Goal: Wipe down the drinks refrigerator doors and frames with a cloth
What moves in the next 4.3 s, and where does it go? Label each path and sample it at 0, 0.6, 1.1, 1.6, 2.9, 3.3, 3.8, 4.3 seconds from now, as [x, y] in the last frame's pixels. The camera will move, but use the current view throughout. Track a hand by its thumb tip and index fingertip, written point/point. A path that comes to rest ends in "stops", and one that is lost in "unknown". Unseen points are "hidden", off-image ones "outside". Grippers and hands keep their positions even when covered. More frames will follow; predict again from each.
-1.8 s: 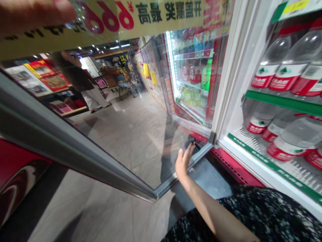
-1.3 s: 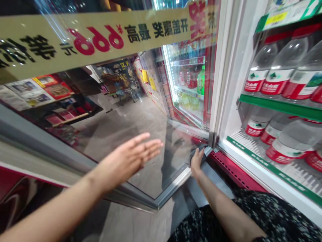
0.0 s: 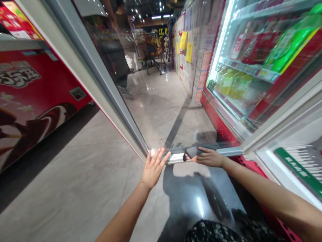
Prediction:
dark grey cleaning cloth: [192, 153] [201, 127] [141, 140] [98, 74] hidden hidden hidden hidden
red-framed glass fridge door with yellow banner: [179, 71] [181, 68] [186, 40] outside hidden hidden hidden hidden
left hand: [161, 163]/[169, 153] [161, 161]/[169, 152] [139, 167]/[139, 152] [125, 125]/[102, 105] unknown
right hand: [199, 159]/[191, 162] [192, 141]/[186, 136] [152, 151]/[137, 154] [104, 98]/[82, 95] unknown

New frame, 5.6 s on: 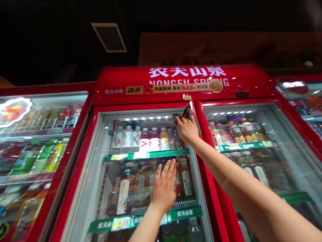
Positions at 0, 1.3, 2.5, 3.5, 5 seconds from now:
dark grey cleaning cloth: [184, 118] [152, 139] [98, 132] [50, 139] [63, 140]
left hand: [180, 182]/[178, 164] [115, 187]/[119, 170] [65, 196]/[72, 179] [9, 178]/[5, 166] [6, 182]/[7, 167]
right hand: [178, 128]/[175, 119] [146, 150]/[141, 144] [84, 140]/[85, 133] [39, 142]/[45, 135] [53, 140]/[63, 131]

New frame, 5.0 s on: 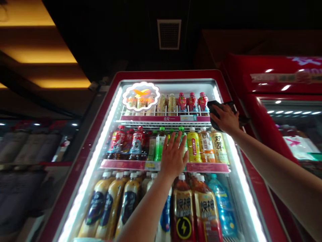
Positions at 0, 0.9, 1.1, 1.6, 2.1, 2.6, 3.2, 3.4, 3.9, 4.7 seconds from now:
dark grey cleaning cloth: [225, 114] [181, 120] [194, 124] [159, 128] [120, 124] [102, 130] [104, 126] [103, 125] [112, 130] [145, 118]
left hand: [187, 151]/[187, 136] [178, 160]/[180, 144] [145, 170]/[153, 155] [112, 171]/[115, 155] [108, 179]/[107, 159] [101, 183]/[98, 162] [101, 183]/[99, 162] [100, 183]/[99, 163] [101, 182]/[100, 162] [104, 173]/[101, 154]
right hand: [211, 114]/[212, 106] [172, 124]/[172, 116] [180, 126]/[180, 118] [148, 131]/[148, 123] [107, 129]/[108, 122] [89, 136]/[88, 132] [91, 133]/[89, 127] [93, 130]/[88, 125] [99, 133]/[100, 124] [130, 121]/[131, 112]

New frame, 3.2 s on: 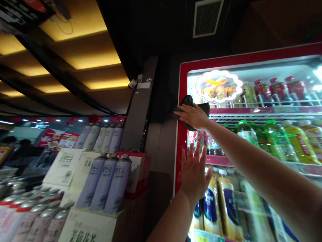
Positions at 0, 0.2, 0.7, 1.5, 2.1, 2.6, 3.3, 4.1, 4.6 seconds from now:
dark grey cleaning cloth: [193, 111] [189, 110] [205, 115] [244, 100] [276, 104] [304, 102] outside outside outside
left hand: [209, 168]/[207, 147] [208, 167]/[207, 147] [209, 167]/[207, 146] [213, 158]/[212, 138] [239, 155]/[244, 135] [264, 149]/[272, 129] [305, 142]/[318, 122] outside outside
right hand: [181, 118]/[174, 113] [181, 115]/[172, 112] [191, 118]/[187, 110] [223, 105]/[218, 95] [255, 106]/[246, 97] [278, 105]/[269, 94] [315, 99]/[301, 90] outside outside

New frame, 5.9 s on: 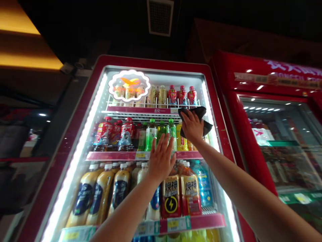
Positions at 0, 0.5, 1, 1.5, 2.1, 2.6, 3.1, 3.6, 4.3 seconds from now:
dark grey cleaning cloth: [195, 121] [191, 120] [182, 123] [175, 124] [152, 121] [146, 120] [130, 125] [135, 123] [103, 123]
left hand: [174, 153]/[175, 137] [147, 154]/[151, 139] [145, 157]/[147, 141] [146, 159]/[148, 144] [101, 167]/[101, 149] [100, 168]/[99, 150] [136, 129]/[135, 115] [143, 133]/[141, 119] [111, 131]/[113, 119]
right hand: [185, 121]/[183, 112] [179, 121]/[177, 112] [170, 124]/[169, 115] [163, 124]/[163, 115] [139, 123]/[139, 115] [132, 121]/[133, 113] [143, 111]/[141, 100] [154, 128]/[152, 118] [152, 134]/[147, 123]

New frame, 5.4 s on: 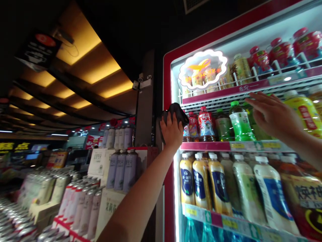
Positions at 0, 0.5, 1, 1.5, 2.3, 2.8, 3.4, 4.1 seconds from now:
dark grey cleaning cloth: [174, 118] [172, 116] [173, 115] [180, 121] [216, 133] [242, 118] [287, 120] outside
left hand: [180, 123]/[174, 114] [180, 120]/[173, 110] [182, 118]/[175, 108] [190, 127]/[184, 114] [224, 142]/[226, 125] [257, 125]/[256, 108] [308, 130]/[310, 107] outside
right hand: [252, 110]/[244, 101] [252, 110]/[244, 100] [253, 110]/[245, 101] [254, 110]/[244, 100] [257, 113]/[244, 99] [318, 137]/[293, 128] outside outside

